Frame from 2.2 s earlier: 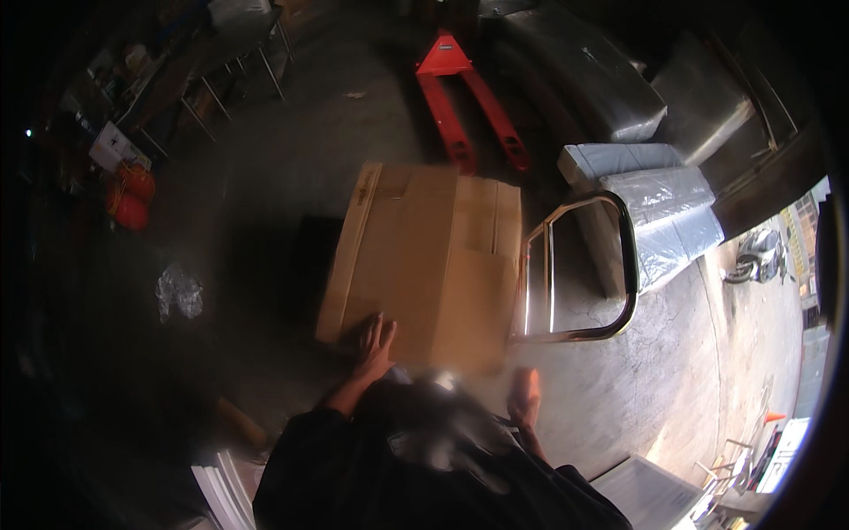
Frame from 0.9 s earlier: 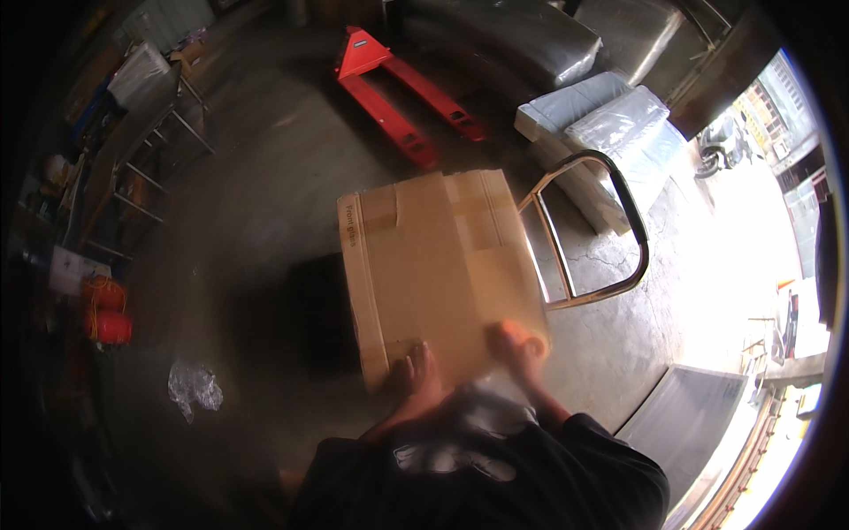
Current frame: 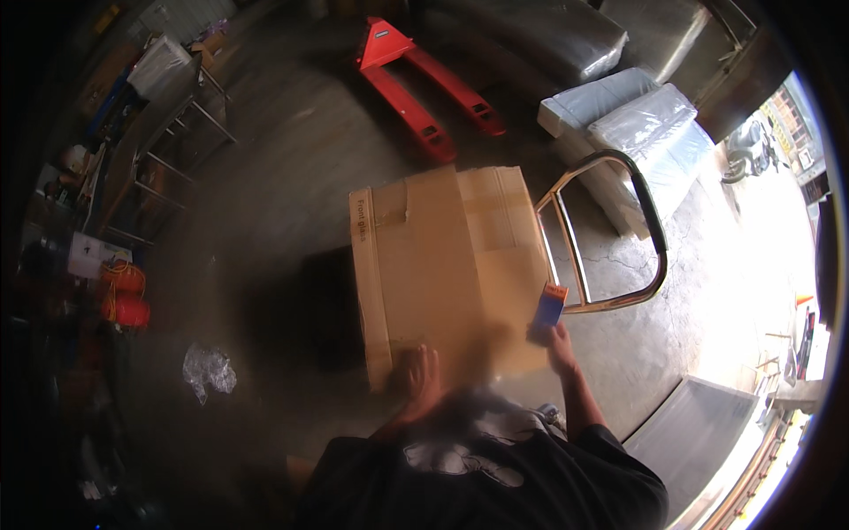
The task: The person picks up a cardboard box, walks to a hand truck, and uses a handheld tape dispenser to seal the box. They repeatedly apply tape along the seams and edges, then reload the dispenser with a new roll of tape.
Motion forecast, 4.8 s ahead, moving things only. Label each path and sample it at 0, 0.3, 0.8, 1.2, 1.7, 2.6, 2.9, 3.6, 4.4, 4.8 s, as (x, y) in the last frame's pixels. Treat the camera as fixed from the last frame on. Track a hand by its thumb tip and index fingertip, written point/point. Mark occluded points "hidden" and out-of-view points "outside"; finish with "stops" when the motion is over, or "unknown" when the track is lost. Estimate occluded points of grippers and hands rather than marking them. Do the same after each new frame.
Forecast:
large brown cardboard box: (448, 276) (446, 279) (430, 283) (422, 286) (419, 312) (445, 308) (451, 306) (508, 282) (449, 299) (440, 274)
orange and blue tape dispenser with clear tape: (548, 311) (502, 264) (446, 252) (447, 245) (483, 399) (483, 470) (500, 478) (479, 351) (450, 321) (477, 422)
left hand: (450, 390)/(430, 352) (377, 399)/(368, 392) (330, 397)/(337, 395) (323, 394)/(330, 391) (285, 376)/(268, 374) (455, 315)/(447, 315) (541, 295)/(532, 297) (643, 270)/(631, 266) (578, 289)/(560, 292) (439, 332)/(425, 329)
right hand: (547, 325)/(539, 320) (501, 280)/(504, 271) (440, 269)/(446, 249) (445, 265)/(451, 248) (474, 427)/(475, 408) (453, 472)/(467, 456) (470, 479)/(481, 469) (450, 367)/(469, 366) (438, 336)/(447, 329) (480, 439)/(479, 422)

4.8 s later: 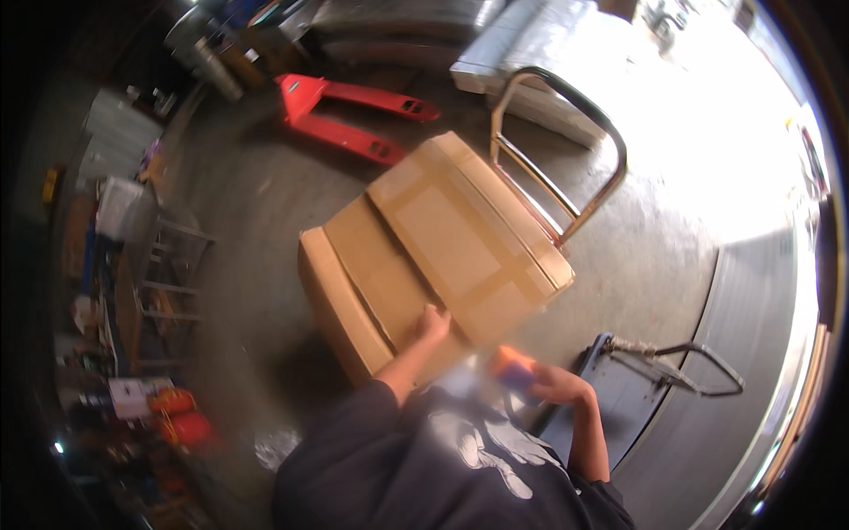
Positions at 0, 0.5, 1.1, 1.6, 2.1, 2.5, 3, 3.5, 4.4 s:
orange and blue tape dispenser with clear tape: (515, 370) (506, 288) (512, 282) (550, 255) (568, 261) (566, 277) (568, 279) (602, 269) (502, 337)
left hand: (450, 308)/(437, 311) (381, 407)/(389, 396) (356, 428)/(353, 401) (492, 341)/(447, 332) (513, 332)/(467, 308) (510, 338)/(469, 306) (510, 302)/(466, 284) (505, 294)/(464, 279) (462, 356)/(468, 340)
right hand: (525, 385)/(516, 369) (496, 293)/(499, 286) (506, 291)/(503, 286) (555, 268)/(557, 263) (569, 267)/(563, 275) (569, 271)/(560, 284) (572, 279)/(564, 289) (605, 273)/(597, 283) (514, 338)/(498, 326)

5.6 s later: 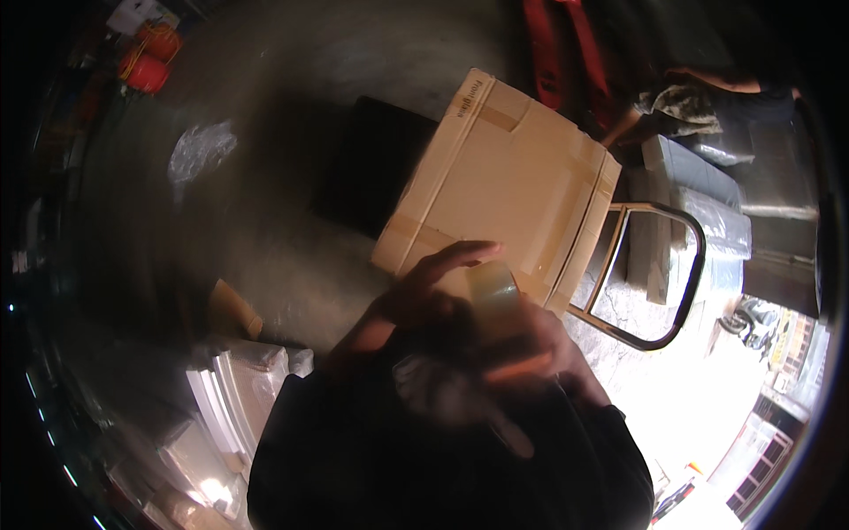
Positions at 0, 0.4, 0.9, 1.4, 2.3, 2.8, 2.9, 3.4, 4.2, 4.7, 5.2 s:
orange and blue tape dispenser with clear tape: (501, 318) (551, 317) (549, 298) (564, 286) (560, 305) (553, 307) (557, 303) (560, 299) (572, 329) (567, 349) (556, 343)
left hand: (456, 322)/(495, 244) (558, 348)/(546, 268) (561, 334)/(546, 258) (572, 356)/(570, 257) (567, 351)/(558, 258) (554, 351)/(550, 271) (553, 343)/(546, 267) (575, 348)/(579, 268) (548, 347)/(573, 284) (543, 367)/(569, 312) (550, 392)/(559, 311)
right hand: (501, 352)/(496, 321) (533, 356)/(536, 307) (541, 347)/(551, 283) (582, 308)/(554, 275) (558, 350)/(569, 286) (549, 355)/(547, 296) (558, 351)/(555, 291) (574, 323)/(544, 292) (579, 369)/(569, 312) (570, 388)/(569, 324) (544, 383)/(578, 304)

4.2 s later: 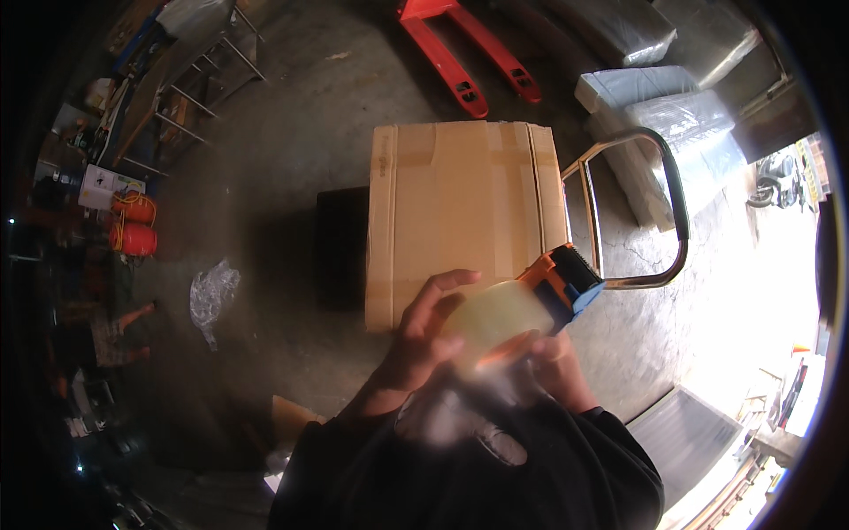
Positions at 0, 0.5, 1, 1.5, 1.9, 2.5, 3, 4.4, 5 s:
orange and blue tape dispenser with clear tape: (517, 313) (514, 335) (505, 334) (506, 350) (498, 367) (504, 367) (491, 373) (501, 364) (517, 388)
left hand: (458, 343)/(472, 275) (464, 363)/(485, 301) (477, 384)/(457, 307) (454, 384)/(473, 320) (459, 389)/(479, 336) (457, 392)/(484, 337) (461, 391)/(479, 336) (462, 399)/(476, 337) (480, 420)/(480, 347)
right hand: (535, 348)/(516, 298) (525, 372)/(515, 309) (505, 376)/(516, 287) (506, 361)/(509, 318) (515, 350)/(505, 335) (510, 359)/(505, 336) (503, 354)/(499, 343) (499, 362)/(500, 336) (539, 404)/(509, 351)

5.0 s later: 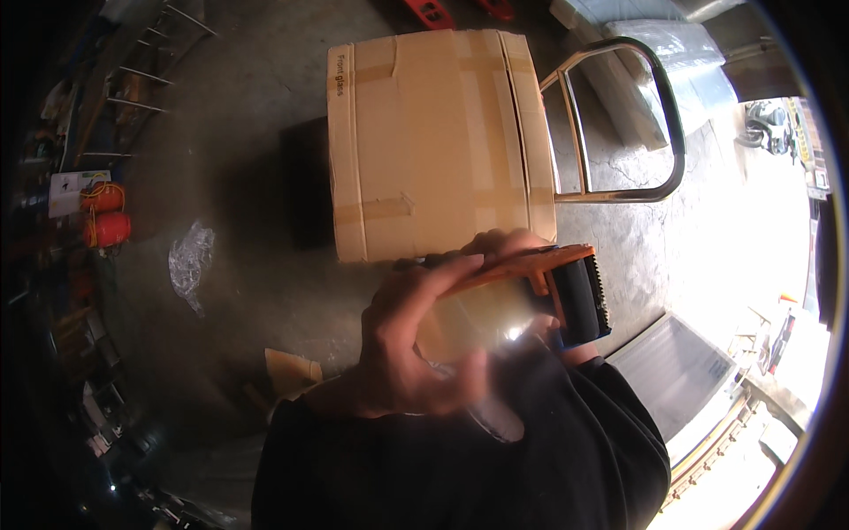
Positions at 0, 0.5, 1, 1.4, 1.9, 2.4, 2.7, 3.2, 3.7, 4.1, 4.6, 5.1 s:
orange and blue tape dispenser with clear tape: (511, 307) (515, 330) (529, 325) (527, 333) (513, 337) (500, 340) (500, 337) (497, 338) (495, 341) (497, 337) (498, 333) (494, 327)
left hand: (468, 352)/(458, 256) (475, 359)/(468, 259) (472, 360)/(495, 278) (484, 348)/(531, 286) (478, 336)/(514, 279) (466, 338)/(505, 278) (464, 340)/(512, 277) (463, 337)/(511, 277) (462, 346)/(510, 282) (470, 348)/(510, 280) (486, 346)/(508, 275) (475, 344)/(504, 268)
right hand: (542, 328)/(497, 260) (531, 307)/(501, 279) (549, 290)/(508, 289) (529, 307)/(500, 303) (509, 312)/(494, 303) (496, 315)/(491, 291) (496, 313)/(495, 298) (493, 315)/(491, 299) (492, 318)/(486, 295) (494, 321)/(488, 290) (494, 316)/(489, 288) (502, 324)/(483, 279)

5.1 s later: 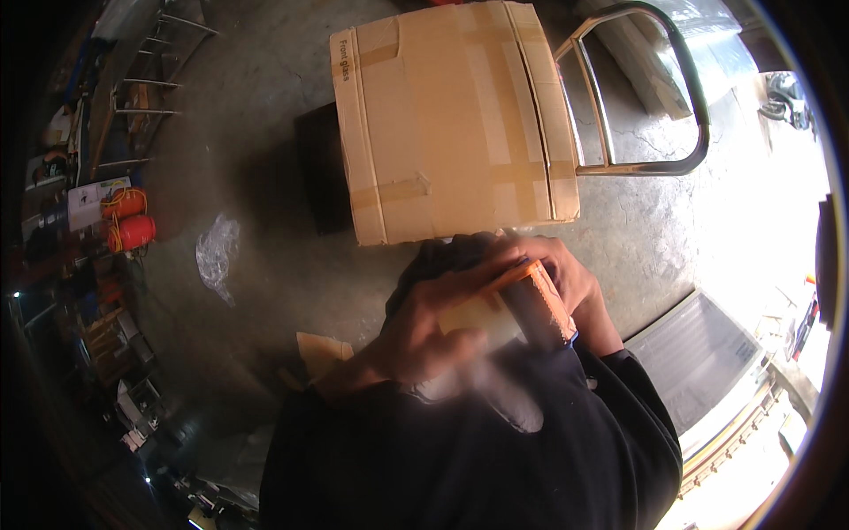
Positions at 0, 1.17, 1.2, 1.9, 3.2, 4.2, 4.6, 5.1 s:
orange and blue tape dispenser with clear tape: (505, 315) (514, 293) (514, 294) (516, 230) (518, 249) (516, 233) (558, 261) (568, 274)
left hand: (479, 338)/(512, 255) (457, 373)/(456, 305) (460, 371)/(464, 310) (505, 283)/(500, 229) (512, 292)/(502, 253) (459, 333)/(408, 263) (519, 339)/(515, 313) (547, 360)/(542, 322)
right hand: (512, 313)/(495, 264) (509, 298)/(492, 250) (509, 298)/(492, 252) (548, 284)/(518, 194) (529, 289)/(507, 211) (558, 297)/(508, 201) (572, 296)/(539, 210) (595, 290)/(558, 215)

